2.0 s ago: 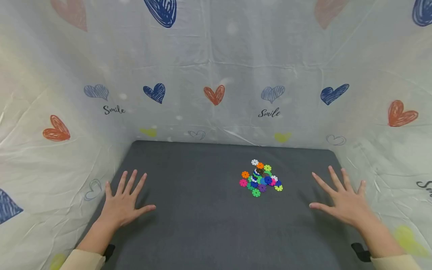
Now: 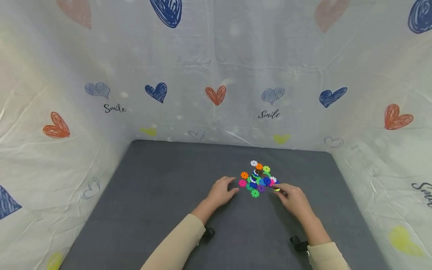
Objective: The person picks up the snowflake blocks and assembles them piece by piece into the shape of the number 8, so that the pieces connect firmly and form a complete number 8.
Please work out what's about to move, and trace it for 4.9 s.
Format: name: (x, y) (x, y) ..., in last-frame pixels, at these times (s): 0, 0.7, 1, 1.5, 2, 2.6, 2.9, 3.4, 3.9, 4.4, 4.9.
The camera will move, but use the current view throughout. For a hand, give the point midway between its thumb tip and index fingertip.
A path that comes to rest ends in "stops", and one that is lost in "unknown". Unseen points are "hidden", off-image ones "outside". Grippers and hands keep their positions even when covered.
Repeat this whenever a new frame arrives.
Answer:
pink snowflake block: (242, 183) (242, 185) (241, 186) (232, 190) (228, 193) (229, 193) (230, 194) (233, 196) (229, 192) (225, 190) hidden
purple snowflake block: (261, 189) (261, 189) (261, 187) (257, 188) (240, 192) (236, 190) (236, 191) (236, 192) (234, 188) stops
left hand: (236, 184) (244, 188) (242, 186) (231, 188) (226, 192) (229, 190) (229, 191) (232, 193) (230, 188) stops
right hand: (273, 190) (260, 188) (260, 188) (256, 190) (240, 193) (236, 192) (236, 193) (237, 193) (252, 189) (254, 195) (251, 191)

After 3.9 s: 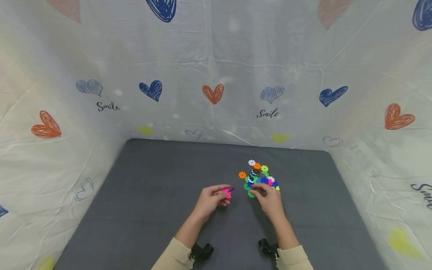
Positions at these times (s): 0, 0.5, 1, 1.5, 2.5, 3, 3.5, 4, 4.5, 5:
pink snowflake block: (227, 194) (223, 191) hidden hidden hidden hidden hidden (228, 206) (223, 206) (222, 205)
purple snowflake block: (232, 190) (228, 187) (230, 190) (230, 191) (232, 190) (233, 190) (232, 191) (231, 201) hidden hidden
green snowflake block: (251, 194) (252, 193) (250, 192) (240, 191) (239, 188) (239, 188) (236, 190) (236, 195) (230, 193) (228, 193)
right hand: (250, 190) (252, 195) (249, 192) (239, 188) (238, 186) (239, 187) (236, 187) (235, 190) (265, 182) (276, 189)

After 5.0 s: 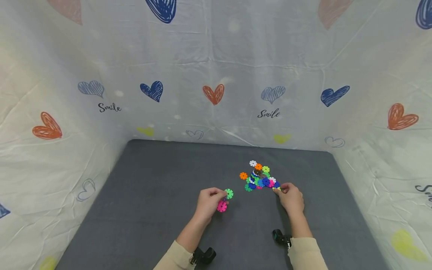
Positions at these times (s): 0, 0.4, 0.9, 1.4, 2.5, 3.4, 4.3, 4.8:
pink snowflake block: (222, 206) (221, 205) (221, 204) (221, 205) (221, 206) (223, 205) (229, 216) (227, 213)
green snowflake block: (229, 194) (229, 194) (229, 194) (229, 194) (230, 196) (232, 195) (235, 201) (230, 197)
yellow snowflake block: (277, 189) (276, 194) (259, 189) (244, 192) (238, 194) (239, 193) (239, 196) (234, 192)
right hand: (278, 190) (277, 196) (259, 190) (244, 193) (237, 196) (237, 196) (241, 196) (265, 183)

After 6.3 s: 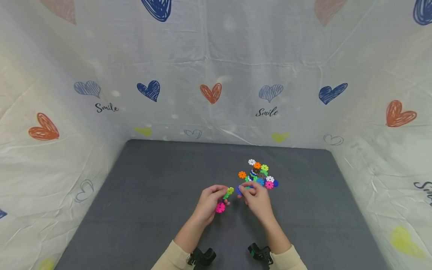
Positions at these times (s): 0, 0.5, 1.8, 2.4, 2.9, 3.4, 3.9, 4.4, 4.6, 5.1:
pink snowflake block: (221, 208) (218, 208) (227, 222) (226, 218) (223, 215) (220, 214) (220, 216) (217, 218) (224, 221) (230, 220)
purple snowflake block: hidden hidden (226, 214) (224, 210) (222, 208) (220, 207) (220, 208) (219, 210) (222, 213) (226, 213)
green snowflake block: (227, 195) hidden (225, 206) (222, 202) (221, 200) (221, 199) (222, 200) (221, 202) (222, 206) (222, 206)
yellow snowflake block: (230, 191) (231, 193) (229, 199) (225, 195) (224, 193) (224, 192) (224, 193) (224, 195) stops
blue snowflake block: (240, 191) (237, 194) (235, 194) (229, 190) (228, 188) (228, 188) (229, 190) stops
pink snowflake block: (269, 185) (269, 185) (269, 185) (269, 184) (267, 186) (243, 188) (237, 189) (236, 192) (236, 191) (233, 188)
right hand: (238, 187) (235, 190) (239, 188) (268, 183) (265, 187) (242, 188) (235, 191) (234, 193) (235, 193) (259, 182)

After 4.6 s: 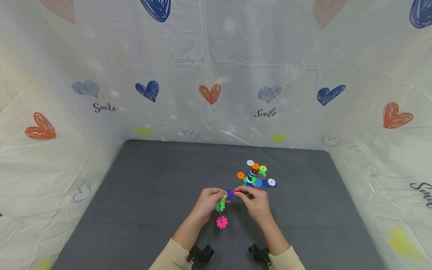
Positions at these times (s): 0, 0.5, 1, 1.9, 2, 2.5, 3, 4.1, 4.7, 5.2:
pink snowflake block: (222, 222) (228, 221) (230, 219) (223, 220) (223, 221) (222, 223) (221, 224) (243, 230) (239, 219) (238, 222)
purple snowflake block: (221, 214) (224, 214) (225, 212) (221, 212) (221, 213) (221, 214) (219, 215) (236, 225) (232, 217) (231, 218)
green snowflake block: (220, 206) (221, 206) (221, 206) (219, 204) (219, 205) (219, 206) (220, 207) (228, 221) (224, 214) (223, 215)
yellow snowflake block: (224, 200) (223, 199) (223, 197) (222, 197) (222, 197) (223, 199) (222, 200) (226, 212) (221, 206) (221, 206)
blue snowflake block: (229, 196) (227, 194) (226, 192) (226, 193) (227, 194) (228, 196) (227, 197) (224, 205) (219, 200) (220, 200)
pink snowflake block: (235, 192) (231, 189) (230, 187) (231, 189) (232, 190) (232, 192) (231, 195) (227, 199) (221, 193) (222, 193)
white snowflake block: (271, 182) (272, 182) (272, 181) (245, 190) (242, 190) (238, 192) (238, 193) (231, 193) (224, 188) (226, 187)
blue snowflake block: (275, 184) (275, 184) (275, 184) (275, 184) (275, 184) (275, 184) (275, 184) (275, 184) (274, 183) (263, 182)
left hand: (227, 194) (224, 192) (223, 191) (224, 191) (224, 192) (225, 193) (225, 192) (226, 193) (220, 189) (221, 188)
right hand: (234, 193) (257, 182) (271, 181) (244, 187) (240, 187) (235, 188) (235, 189) (240, 184) (274, 182) (262, 184)

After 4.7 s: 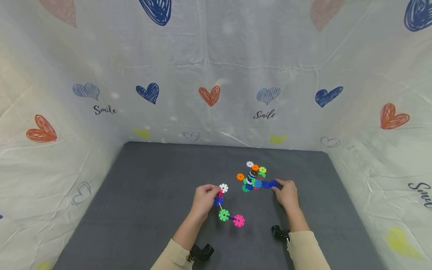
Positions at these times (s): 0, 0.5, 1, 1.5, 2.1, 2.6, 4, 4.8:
pink snowflake block: (239, 221) (238, 223) (233, 226) (229, 228) (230, 230) (227, 234) (244, 216) (242, 219)
purple snowflake block: (232, 218) (231, 219) (227, 221) (223, 222) (224, 224) (222, 227) (238, 215) (236, 218)
green snowflake block: (224, 215) (223, 216) (221, 217) (217, 216) (217, 218) (216, 220) (230, 215) (228, 218)
blue snowflake block: (274, 184) (263, 183) (238, 188) (234, 190) (234, 193) (234, 194) (224, 184) (225, 185)
right hand: (274, 183) (262, 185) (237, 189) (235, 191) (234, 194) (233, 196) (264, 184) (268, 187)

